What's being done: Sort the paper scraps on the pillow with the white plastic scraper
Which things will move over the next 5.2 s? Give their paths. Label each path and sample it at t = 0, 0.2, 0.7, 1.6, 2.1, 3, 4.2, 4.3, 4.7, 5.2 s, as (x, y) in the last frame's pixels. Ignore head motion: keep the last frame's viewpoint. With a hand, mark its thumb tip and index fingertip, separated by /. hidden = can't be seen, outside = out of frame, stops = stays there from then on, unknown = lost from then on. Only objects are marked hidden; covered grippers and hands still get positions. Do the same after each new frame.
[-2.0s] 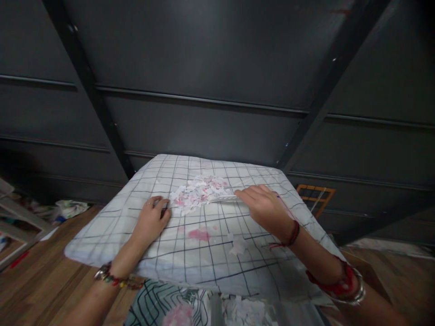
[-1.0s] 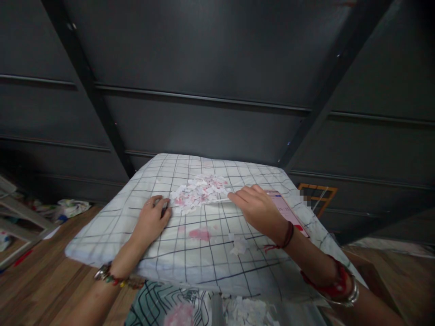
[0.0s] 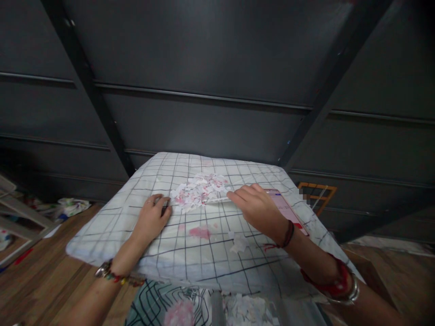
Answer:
white plastic scraper: (222, 199) (222, 202) (223, 204) (236, 199) (249, 215) (218, 201) (228, 188) (230, 189) stops
right hand: (242, 197)/(230, 200) (241, 200)/(229, 204) (245, 202)/(231, 207) (258, 195)/(244, 200) (273, 201)/(259, 209) (243, 198)/(225, 199) (247, 186)/(232, 183) (249, 185)/(234, 184) stops

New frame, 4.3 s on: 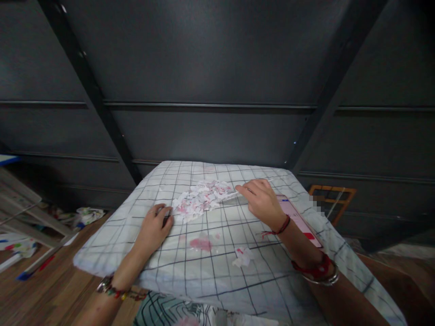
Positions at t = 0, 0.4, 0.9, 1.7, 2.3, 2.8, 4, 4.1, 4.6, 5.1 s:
white plastic scraper: (231, 197) (232, 199) (233, 199) (230, 209) (243, 216) (248, 220) (234, 200) (233, 202) (225, 206) (220, 210)
left hand: (171, 215)/(172, 210) (172, 215)/(173, 210) (170, 219)/(173, 212) (166, 189)/(166, 186) (170, 192)/(171, 189) (191, 203)/(196, 197) (173, 192)/(171, 190) stops
right hand: (250, 193)/(235, 191) (251, 194)/(235, 192) (252, 196)/(235, 192) (250, 199)/(236, 203) (257, 200)/(249, 208) (262, 201)/(251, 208) (249, 195)/(237, 196) (248, 195)/(237, 196) (240, 200)/(229, 201) (237, 203)/(227, 206)

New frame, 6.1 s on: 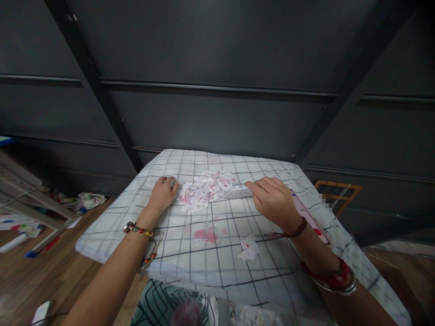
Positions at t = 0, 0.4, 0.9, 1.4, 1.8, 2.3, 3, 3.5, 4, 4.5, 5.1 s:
white plastic scraper: (239, 192) (236, 194) (232, 197) (232, 194) (232, 196) (236, 197) (234, 198) (233, 195) (233, 198) (229, 203) (236, 194)
right hand: (255, 189)/(246, 188) (253, 191)/(243, 191) (250, 194)/(239, 195) (250, 191)/(239, 191) (249, 193)/(239, 194) (251, 192)/(241, 193) (251, 193)/(241, 195) (250, 192)/(240, 193) (251, 194)/(241, 196) (248, 200)/(235, 202) (258, 191)/(243, 189)

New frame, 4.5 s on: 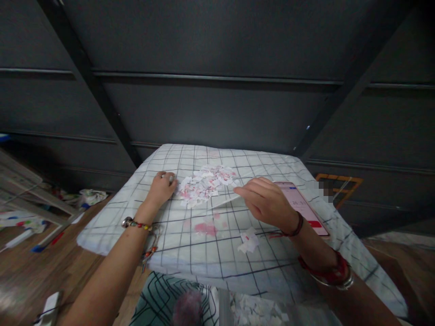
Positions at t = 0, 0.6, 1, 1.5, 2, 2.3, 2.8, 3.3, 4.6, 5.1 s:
white plastic scraper: (228, 197) (236, 188) (232, 187) (237, 190) (237, 196) (241, 199) (260, 211) (239, 177) (252, 180) (251, 179)
right hand: (247, 194)/(235, 196) (257, 184)/(242, 182) (257, 184)/(241, 185) (261, 185)/(243, 187) (262, 186)/(247, 191) (263, 184)/(248, 191) (277, 190)/(266, 200) (262, 174)/(246, 173) (271, 176)/(255, 172) (271, 178)/(256, 171)

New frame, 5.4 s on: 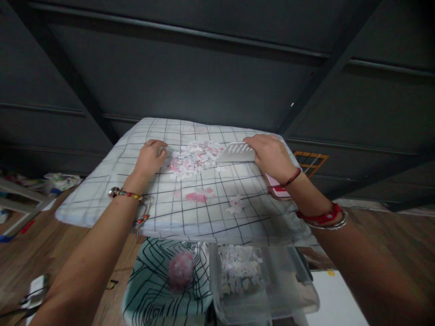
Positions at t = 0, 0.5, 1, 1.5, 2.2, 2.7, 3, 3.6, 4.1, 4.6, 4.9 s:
white plastic scraper: (237, 153) (244, 155) (245, 162) (243, 162) (252, 161) (247, 174) (247, 180) (250, 171) (253, 169) (242, 176) (246, 178)
right hand: (254, 149)/(240, 145) (264, 152)/(250, 149) (265, 158)/(251, 157) (263, 158)/(248, 156) (273, 158)/(260, 156) (272, 170)/(256, 169) (275, 173)/(254, 176) (273, 168)/(259, 169) (274, 166)/(262, 166) (268, 173)/(250, 175) (273, 174)/(256, 179)

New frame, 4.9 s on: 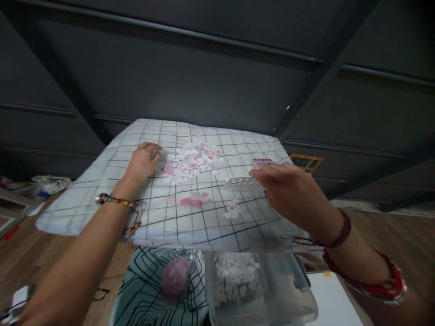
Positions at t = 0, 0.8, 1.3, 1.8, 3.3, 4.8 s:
white plastic scraper: (243, 183) (244, 173) (234, 160) (237, 166) (234, 161) (220, 161)
right hand: (271, 180)/(253, 184) (269, 172)/(254, 170) (255, 156)/(241, 156) (257, 161)/(246, 163) (255, 158)/(240, 159) (239, 155)/(227, 156)

